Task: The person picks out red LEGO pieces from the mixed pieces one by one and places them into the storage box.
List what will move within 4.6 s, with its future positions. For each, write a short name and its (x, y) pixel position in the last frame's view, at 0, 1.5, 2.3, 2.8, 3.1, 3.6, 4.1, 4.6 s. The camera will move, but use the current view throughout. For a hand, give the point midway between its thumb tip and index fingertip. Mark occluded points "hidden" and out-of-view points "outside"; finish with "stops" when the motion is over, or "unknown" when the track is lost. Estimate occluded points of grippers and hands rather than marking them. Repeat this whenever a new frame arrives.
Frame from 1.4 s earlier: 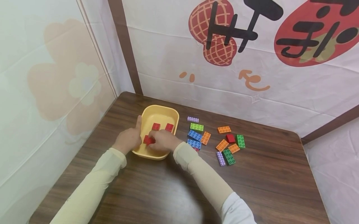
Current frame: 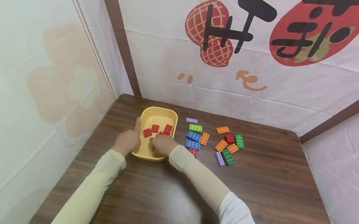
red square brick: (229, 138) hidden (229, 134) (230, 129) (229, 128) (222, 125) (210, 122) (195, 119)
right hand: (146, 148) (219, 134) (221, 132) (221, 129) (220, 128) (212, 124) (200, 123) (186, 120)

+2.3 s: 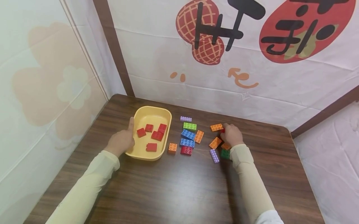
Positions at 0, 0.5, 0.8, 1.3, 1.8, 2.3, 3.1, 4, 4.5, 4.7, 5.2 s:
red square brick: (223, 131) (224, 126) (223, 125) (215, 122) (204, 120) (189, 118) (164, 125) hidden hidden hidden hidden
right hand: (215, 130) (215, 127) (214, 125) (206, 122) (194, 121) (180, 119) (155, 125) (146, 140) (150, 142) (150, 145) (147, 145)

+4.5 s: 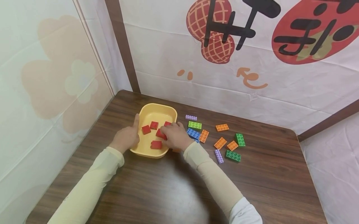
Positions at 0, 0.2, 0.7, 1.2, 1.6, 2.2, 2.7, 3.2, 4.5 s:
red rectangular brick: (191, 150) (191, 150) (191, 150) (191, 150) (191, 150) (191, 150) (191, 149) (190, 149) (206, 137)
blue long brick: (196, 141) (196, 141) (196, 141) (196, 141) (196, 141) (196, 141) (190, 141) (189, 135) (189, 135)
right hand: (155, 140) (155, 142) (151, 142) (151, 142) (152, 136) (179, 129) (182, 147) (181, 149) (196, 137)

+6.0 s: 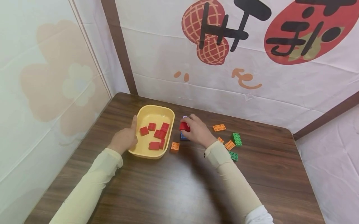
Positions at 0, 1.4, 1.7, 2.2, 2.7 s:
red rectangular brick: (185, 127) (144, 133) (143, 137) (140, 142) (140, 144)
right hand: (174, 127) (135, 135) (134, 140) (131, 145) (132, 147)

